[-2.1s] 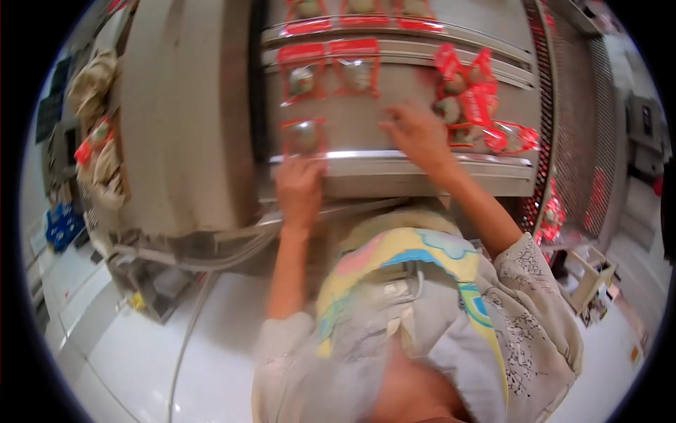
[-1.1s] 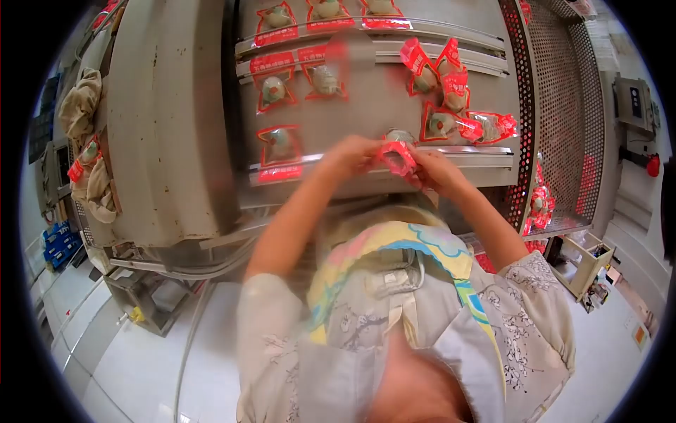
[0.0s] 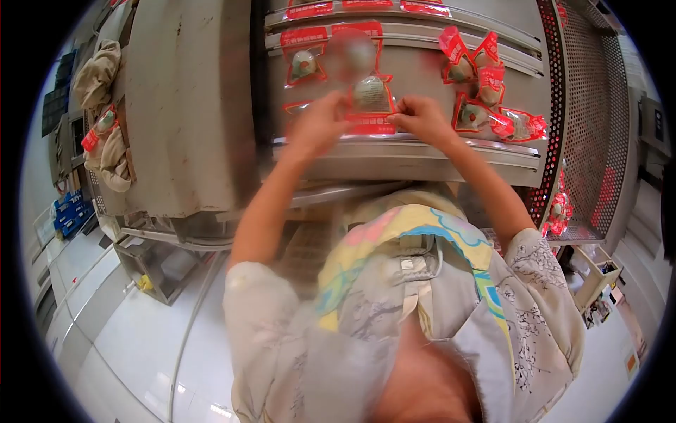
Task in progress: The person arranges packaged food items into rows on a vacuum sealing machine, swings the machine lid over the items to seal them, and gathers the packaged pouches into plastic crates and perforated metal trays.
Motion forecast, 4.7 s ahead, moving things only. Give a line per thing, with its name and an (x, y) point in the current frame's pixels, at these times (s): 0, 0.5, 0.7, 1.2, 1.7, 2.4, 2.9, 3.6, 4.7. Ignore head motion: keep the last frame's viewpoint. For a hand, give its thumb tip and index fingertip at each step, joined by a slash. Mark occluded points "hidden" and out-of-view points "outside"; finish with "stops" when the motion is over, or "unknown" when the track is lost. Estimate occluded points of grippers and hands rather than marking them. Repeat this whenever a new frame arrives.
red and clear egg pouch: (370, 103) (370, 108) (370, 111) (365, 112) (363, 107) (376, 109) (377, 111) (363, 113) (368, 118)
red and clear egg pouch: (478, 117) (478, 117) (478, 117) (478, 117) (478, 117) (478, 117) (478, 117) (478, 117) (437, 117)
left hand: (352, 127)/(344, 103) (348, 128)/(345, 103) (346, 131)/(346, 104) (335, 117)/(331, 103) (336, 120)/(340, 94) (354, 119)/(352, 100) (347, 125)/(355, 105) (336, 118)/(332, 96) (426, 126)/(418, 134)
right hand: (390, 118)/(396, 118) (383, 129)/(392, 125) (386, 133)/(395, 130) (381, 126)/(392, 126) (381, 132)/(393, 127) (389, 133)/(406, 131) (395, 135)/(407, 132) (379, 125)/(389, 126) (442, 122)/(447, 124)

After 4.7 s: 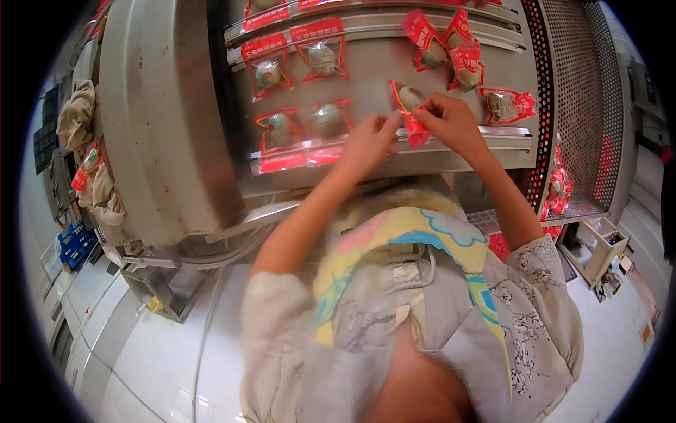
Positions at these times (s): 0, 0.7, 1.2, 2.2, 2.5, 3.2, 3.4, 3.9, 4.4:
red and clear egg pouch: (412, 109) (406, 117) (390, 94) (390, 107) (388, 119) (396, 114) stops
red and clear egg pouch: (427, 43) (427, 43) (427, 43) (427, 43) (427, 43) (425, 41) (440, 44) (404, 30) (387, 48)
left hand: (399, 120)/(394, 130) (410, 123)/(412, 110) (373, 127)/(368, 104) (373, 128)/(364, 101) (365, 126)/(360, 105) (411, 52)/(403, 37) (432, 47)/(428, 39) (404, 38)/(399, 24) (386, 40)/(382, 32)
right hand: (417, 113)/(424, 115) (422, 119)/(415, 140) (414, 114)/(420, 118) (411, 123)/(420, 121) (411, 129)/(417, 127) (447, 34)/(448, 18) (452, 51)/(456, 46) (413, 37)/(414, 29) (401, 41)/(396, 44)

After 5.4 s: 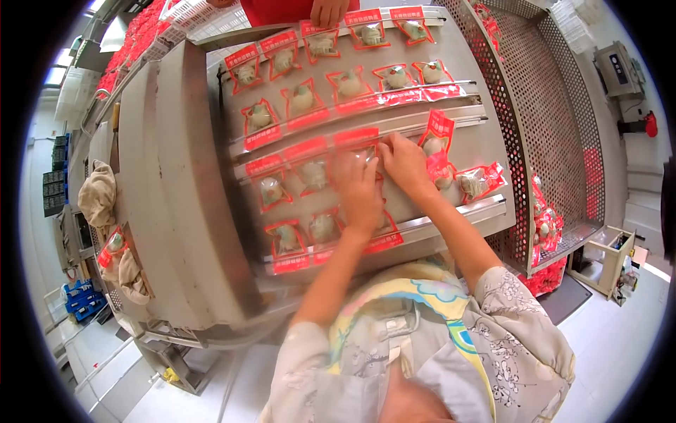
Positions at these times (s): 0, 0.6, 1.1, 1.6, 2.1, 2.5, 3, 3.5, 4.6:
red and clear egg pouch: (436, 135) (441, 137) (441, 145) (417, 158) (420, 152) (408, 145) (407, 141) hidden (403, 147)
red and clear egg pouch: (477, 182) (477, 182) (477, 182) (477, 182) (477, 182) (477, 182) (477, 182) (474, 179) (452, 142)
left hand: (375, 181)/(374, 159) (416, 153)/(415, 131) (431, 147)/(427, 138) (393, 157)/(399, 160) (401, 154)/(405, 159) (422, 162)/(403, 143) (424, 164)/(421, 141) (451, 137)/(456, 124) (433, 141)/(437, 140)
right hand: (383, 143)/(386, 146) (462, 138)/(465, 134) (443, 144)/(437, 146) (426, 145)/(428, 153) (426, 134)/(427, 143) (421, 133)/(424, 140) (472, 132)/(474, 131) (491, 174)/(486, 176) (461, 126)/(458, 133)

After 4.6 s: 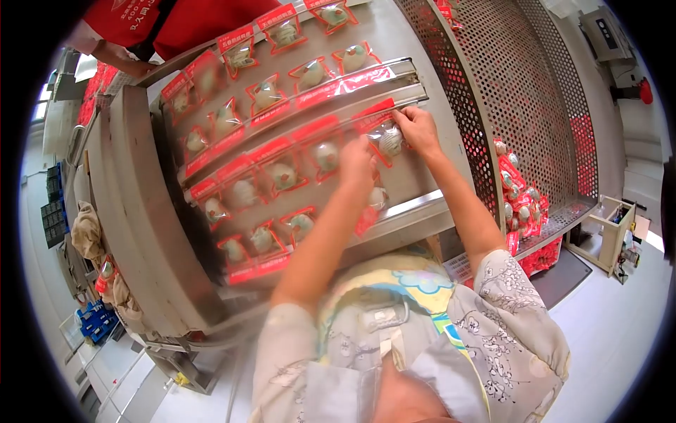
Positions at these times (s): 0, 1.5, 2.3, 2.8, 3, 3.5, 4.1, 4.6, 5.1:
red and clear egg pouch: (372, 205) (355, 228) (349, 201) (349, 211) stops
red and clear egg pouch: (105, 275) (105, 275) (105, 275) (105, 275) (105, 275) (105, 275) (105, 275) (105, 273) (91, 264)
left hand: (360, 136)/(368, 134) (353, 240)/(357, 227) (336, 227)/(324, 200) (338, 228)/(322, 210) (347, 249)/(345, 240) (353, 257)/(352, 250) (188, 314)/(180, 311) (109, 278)/(92, 283) (84, 277)/(86, 280)
right hand: (394, 113)/(394, 121) (376, 234)/(379, 242) (371, 212)/(379, 205) (370, 209)/(377, 206) (368, 207)/(377, 207) (363, 236)/(363, 233) (366, 242)/(357, 241) (374, 259)/(371, 253) (305, 204)/(298, 187)

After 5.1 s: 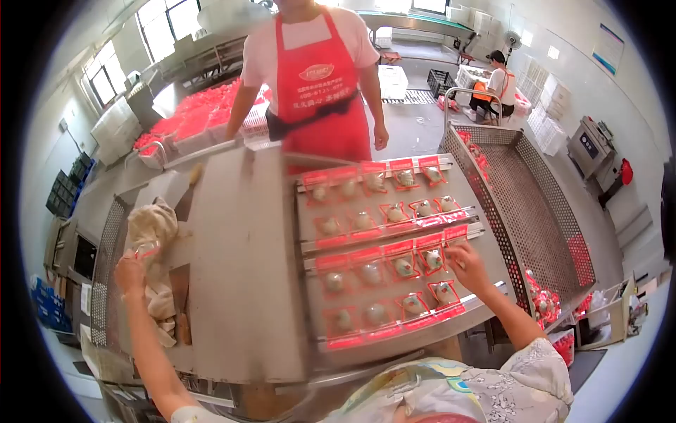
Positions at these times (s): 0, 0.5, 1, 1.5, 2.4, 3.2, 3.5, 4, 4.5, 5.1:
red and clear egg pouch: (140, 255) (430, 276) (478, 288) (478, 284) (467, 279) (474, 287) stops
steel vacuum sealer lid: (224, 264) (224, 264) (224, 264) (224, 264) (224, 264) (224, 264) (224, 264) (224, 264) (224, 264) (206, 284)
left hand: (142, 252)/(139, 259) (443, 284)/(440, 274) (488, 288)/(484, 293) (486, 282)/(485, 286) (470, 288)/(463, 280) (475, 293)/(469, 281) (484, 303)/(487, 295) (480, 319)/(479, 308) (390, 398)/(385, 400) outside
right hand: (449, 264)/(449, 252) (436, 264)/(428, 274) (483, 275)/(473, 281) (490, 289)/(490, 294) (482, 282)/(484, 282) (494, 256)/(490, 256) (494, 277)/(492, 273) (470, 217)/(457, 213) (315, 420)/(293, 407) (217, 404)/(212, 393)

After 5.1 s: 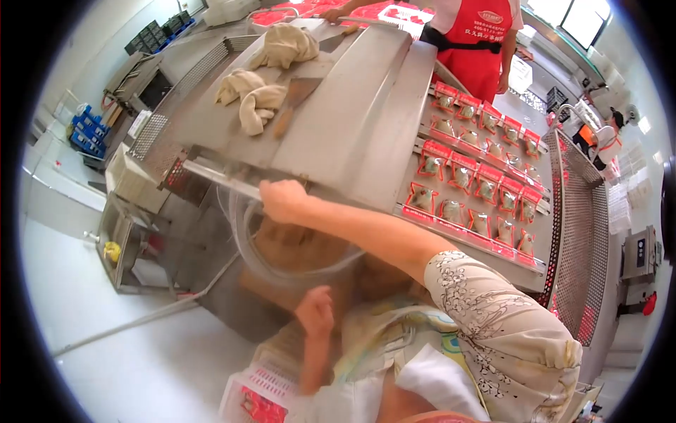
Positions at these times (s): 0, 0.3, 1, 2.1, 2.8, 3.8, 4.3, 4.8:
steel vacuum sealer lid: (317, 111) (345, 91) (484, 129) (483, 171) (467, 146) stops
bunch of sealed red egg pouches: hidden hidden (260, 153) (260, 153) (260, 153) (259, 139) (177, 122) (185, 149)
left hand: (320, 292)/(324, 288) (228, 275)/(220, 259) (414, 234)/(412, 230) (469, 296)/(485, 267) (233, 153)/(218, 137) (247, 114)/(266, 126) (172, 120)/(179, 121) (181, 154)/(174, 153)
right hand: (266, 208)/(271, 194) (292, 210)/(292, 191) (531, 295)/(538, 277) (516, 301)/(519, 297) (302, 179)/(323, 156) (276, 130)/(278, 138) (182, 111)/(192, 109) (186, 144)/(190, 135)

